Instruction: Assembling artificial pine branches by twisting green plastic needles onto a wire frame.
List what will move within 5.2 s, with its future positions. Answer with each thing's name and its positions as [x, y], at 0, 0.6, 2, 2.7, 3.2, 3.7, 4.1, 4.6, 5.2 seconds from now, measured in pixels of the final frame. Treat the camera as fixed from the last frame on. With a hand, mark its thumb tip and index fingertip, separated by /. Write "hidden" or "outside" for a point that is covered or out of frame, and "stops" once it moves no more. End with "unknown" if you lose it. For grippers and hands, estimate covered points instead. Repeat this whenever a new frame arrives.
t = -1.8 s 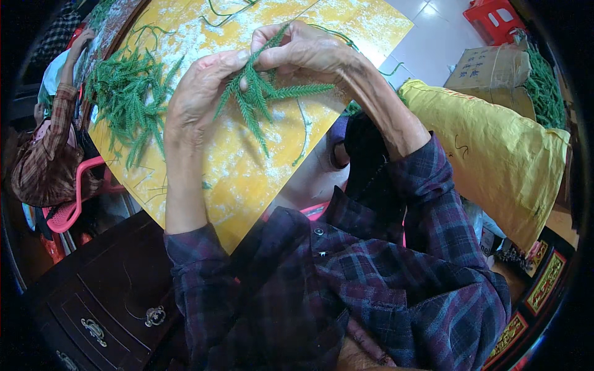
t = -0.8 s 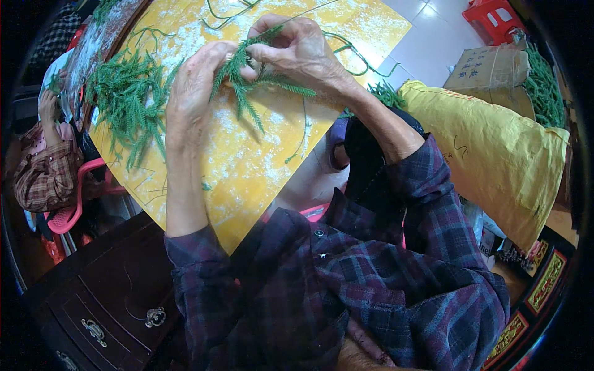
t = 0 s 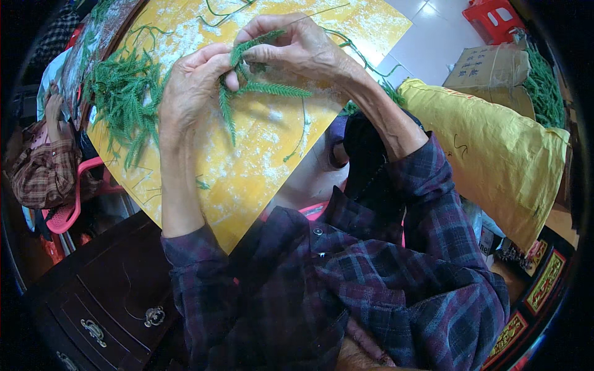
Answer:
green artificial pine branch: [243, 76] [247, 76] [250, 73] [244, 61] [241, 67] [241, 62] [243, 62] [245, 62] [257, 71]
left hand: [236, 55]/[247, 51] [239, 63]/[248, 56] [238, 57]/[235, 70] [234, 43]/[246, 48] [228, 50]/[237, 46] [230, 45]/[236, 43] [236, 45]/[243, 42] [234, 42]/[239, 37] [244, 60]/[250, 42]
right hand: [247, 54]/[240, 46] [255, 52]/[248, 53] [244, 53]/[246, 45] [252, 32]/[250, 39] [247, 40]/[245, 43] [247, 38]/[244, 41] [247, 30]/[243, 27] [248, 38]/[246, 37] [249, 42]/[251, 46]

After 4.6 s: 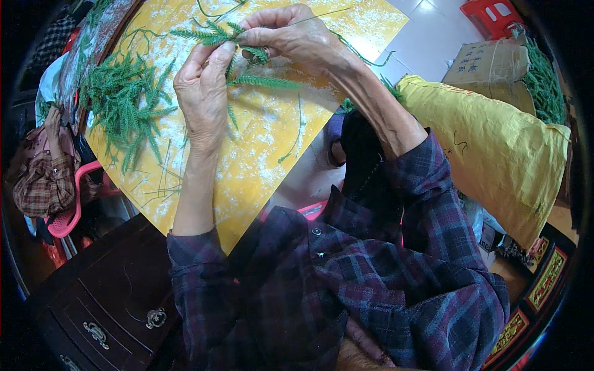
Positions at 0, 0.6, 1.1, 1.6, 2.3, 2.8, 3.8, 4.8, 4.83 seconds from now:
green artificial pine branch: [238, 63] [250, 73] [248, 69] [240, 73] [246, 75] [254, 76] [248, 73] [241, 71] [241, 71]
left hand: [225, 44]/[231, 39] [236, 62]/[241, 43] [234, 45]/[232, 30] [220, 56]/[234, 53] [227, 60]/[239, 51] [245, 68]/[249, 65] [233, 59]/[244, 48] [230, 66]/[241, 54] [230, 66]/[241, 55]
right hand: [240, 39]/[238, 38] [241, 43]/[243, 47] [246, 32]/[242, 40] [243, 41]/[240, 51] [247, 41]/[248, 54] [242, 46]/[245, 56] [243, 48]/[240, 51] [244, 70]/[236, 57] [244, 69]/[238, 58]

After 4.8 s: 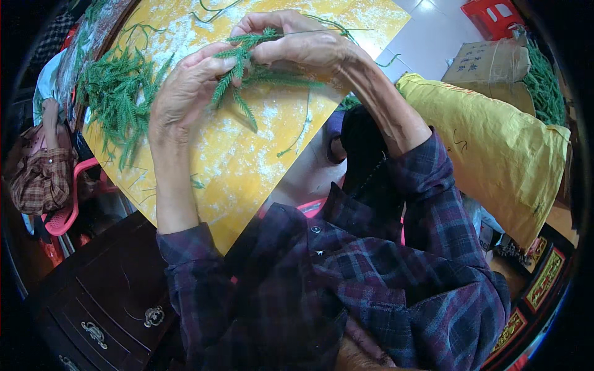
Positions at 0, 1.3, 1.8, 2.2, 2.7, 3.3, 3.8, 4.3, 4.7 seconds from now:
green artificial pine branch: [241, 65] [243, 66] [247, 65] [245, 68] [242, 65] [235, 62] [228, 56] [230, 62] [251, 62]
left hand: [230, 60]/[241, 49] [235, 57]/[238, 57] [237, 59]/[239, 61] [231, 62]/[237, 63] [234, 57]/[237, 57] [229, 50]/[241, 55] [217, 41]/[230, 42] [213, 45]/[224, 42] [229, 47]/[229, 38]
right hand: [244, 62]/[238, 52] [244, 53]/[242, 49] [246, 54]/[244, 49] [247, 56]/[248, 45] [250, 55]/[254, 42] [244, 48]/[260, 39] [243, 37]/[248, 26] [245, 40]/[244, 36] [240, 41]/[245, 49]

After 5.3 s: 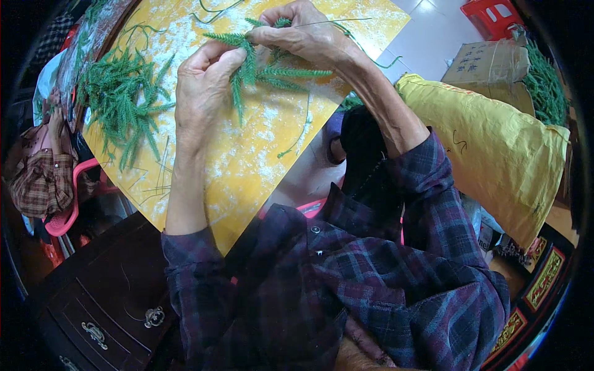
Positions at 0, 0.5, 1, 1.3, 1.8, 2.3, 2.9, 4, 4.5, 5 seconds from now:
green artificial pine branch: [252, 63] [257, 64] [237, 51] [237, 47] [243, 46] [227, 55] [243, 45] [228, 46] [229, 47] [233, 49]
left hand: [238, 52]/[241, 53] [241, 56]/[250, 49] [224, 44]/[226, 40] [225, 48]/[223, 49] [232, 48]/[237, 44] [210, 45]/[215, 43] [227, 49]/[229, 44] [206, 49]/[210, 46] [207, 54]/[211, 52] [216, 53]/[217, 50]
right hand: [249, 36]/[262, 46] [251, 36]/[255, 45] [250, 23]/[251, 33] [249, 19]/[250, 31] [254, 17]/[251, 29] [248, 27]/[241, 38] [256, 14]/[250, 26] [263, 3]/[259, 13] [244, 32]/[248, 43] [244, 26]/[248, 42]

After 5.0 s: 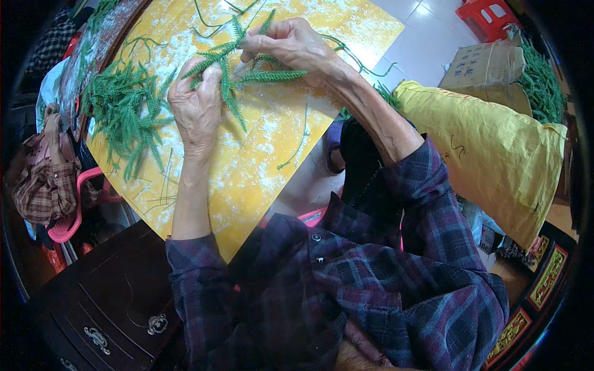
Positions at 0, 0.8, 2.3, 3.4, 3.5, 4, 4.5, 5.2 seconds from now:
green artificial pine branch: [232, 63] [237, 74] [240, 77] [189, 84] [155, 114] [80, 162] [82, 151] [95, 132]
left hand: [216, 67]/[217, 64] [223, 66]/[235, 68] [212, 55]/[240, 66] [160, 89]/[175, 83] [129, 121]/[141, 111] [74, 177]/[79, 170] [76, 164]/[78, 160] [78, 144]/[89, 135]
right hand: [242, 40]/[247, 56] [249, 21]/[245, 45] [240, 49]/[249, 61] [276, 14]/[271, 37] [266, 27]/[273, 50] [237, 62]/[261, 79] [227, 74]/[252, 88] [224, 73]/[249, 89]

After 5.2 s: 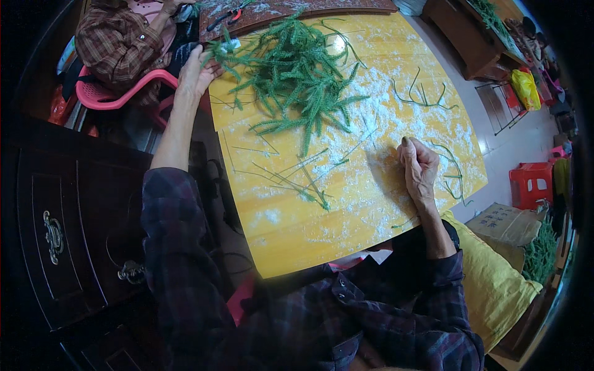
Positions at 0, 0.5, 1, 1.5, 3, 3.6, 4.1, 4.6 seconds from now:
green artificial pine branch: [227, 54] [226, 54] [216, 52] [221, 50] [216, 41] [233, 43] [233, 51] [237, 44]
left hand: [204, 44]/[218, 49] [211, 55]/[212, 53] [203, 50]/[206, 46] [208, 44]/[210, 37] [202, 38]/[204, 32] [221, 40]/[223, 38] [218, 40]/[220, 44] [229, 21]/[224, 12]

